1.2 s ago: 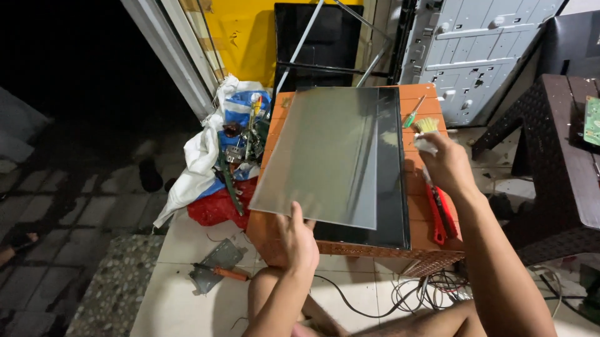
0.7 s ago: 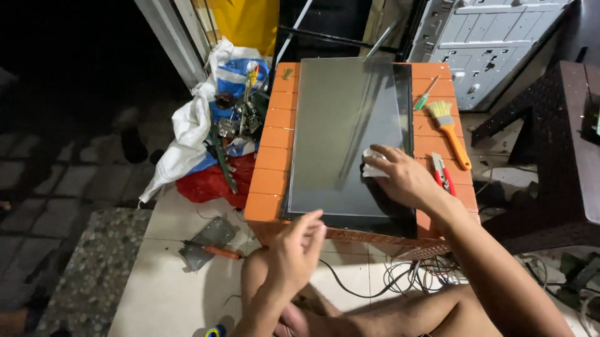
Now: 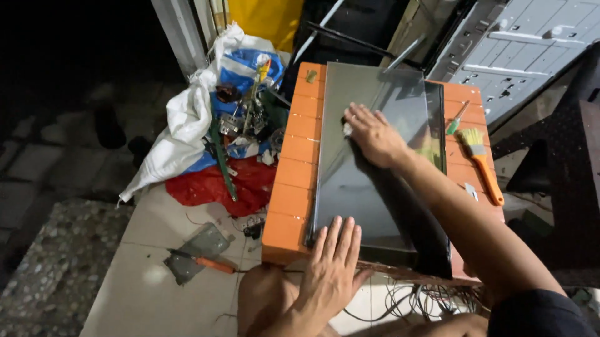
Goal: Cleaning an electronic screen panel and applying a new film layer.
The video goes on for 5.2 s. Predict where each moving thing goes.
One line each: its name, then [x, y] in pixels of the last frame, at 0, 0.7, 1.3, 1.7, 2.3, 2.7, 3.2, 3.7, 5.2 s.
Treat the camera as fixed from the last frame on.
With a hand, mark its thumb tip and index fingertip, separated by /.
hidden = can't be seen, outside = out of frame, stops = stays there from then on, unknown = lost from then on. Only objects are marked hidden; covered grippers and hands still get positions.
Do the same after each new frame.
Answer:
translucent film sheet: [370, 154] [370, 154] [380, 160] [364, 157] [355, 138] [346, 120] [388, 166] [397, 177] [384, 173]
crumpled white tissue: [349, 128] [391, 173] [428, 241] [475, 213] [469, 209] [474, 216] [497, 216] stops
left hand: [375, 269]/[356, 226] [379, 271]/[360, 227] [362, 211]/[347, 197] [341, 161]/[320, 164] [347, 119]/[333, 110] [389, 68]/[387, 63] [441, 109]/[436, 100] [354, 184]/[344, 171] [337, 228]/[329, 203]
right hand: [349, 139]/[343, 114] [391, 185]/[388, 156] [428, 257]/[428, 234] [472, 227]/[476, 201] [465, 224]/[467, 201] [474, 230]/[476, 207] [526, 223]/[528, 196] [458, 210]/[466, 181] [406, 210]/[422, 185]

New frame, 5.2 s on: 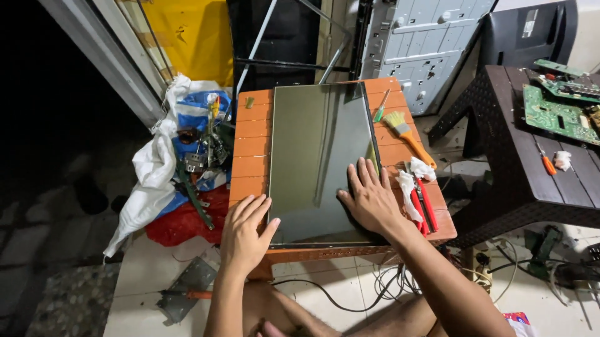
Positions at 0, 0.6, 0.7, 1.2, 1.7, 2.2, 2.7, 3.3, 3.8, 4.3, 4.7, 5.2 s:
crumpled white tissue: [413, 180] [413, 180] [413, 180] [413, 180] [413, 180] [409, 183] [413, 152] [421, 146] [561, 150] [585, 166] stops
orange-handled paintbrush: [409, 137] [409, 137] [409, 137] [409, 137] [409, 137] [409, 137] [405, 129] [417, 135] [551, 133] [561, 143] stops
red utility knife: [422, 204] [422, 204] [422, 204] [422, 204] hidden hidden hidden [429, 183] [523, 183] outside stops
small green screwdriver: [381, 109] [381, 109] [381, 109] [381, 109] [381, 109] [381, 109] [381, 109] [381, 109] [381, 109] [381, 109] [404, 119] [434, 163]
metal cutter blade: hidden hidden hidden hidden hidden hidden hidden hidden [410, 180] [410, 180] [410, 180] [426, 183]
left hand: [278, 220]/[269, 200] [274, 218]/[269, 199] [273, 218]/[268, 199] [271, 215]/[264, 197] [266, 217]/[259, 197] [276, 222]/[262, 199] [279, 224]/[267, 204] [273, 224]/[262, 205] stops
right hand: [340, 191]/[351, 166] [337, 187]/[354, 167] [325, 178]/[338, 153] [293, 137]/[303, 113] [300, 112]/[311, 88] [399, 197]/[419, 164] [410, 155]/[416, 144] [418, 146]/[430, 126] [561, 159]/[558, 140] [411, 122]/[400, 104] [406, 130]/[405, 126] [423, 174]/[433, 174]

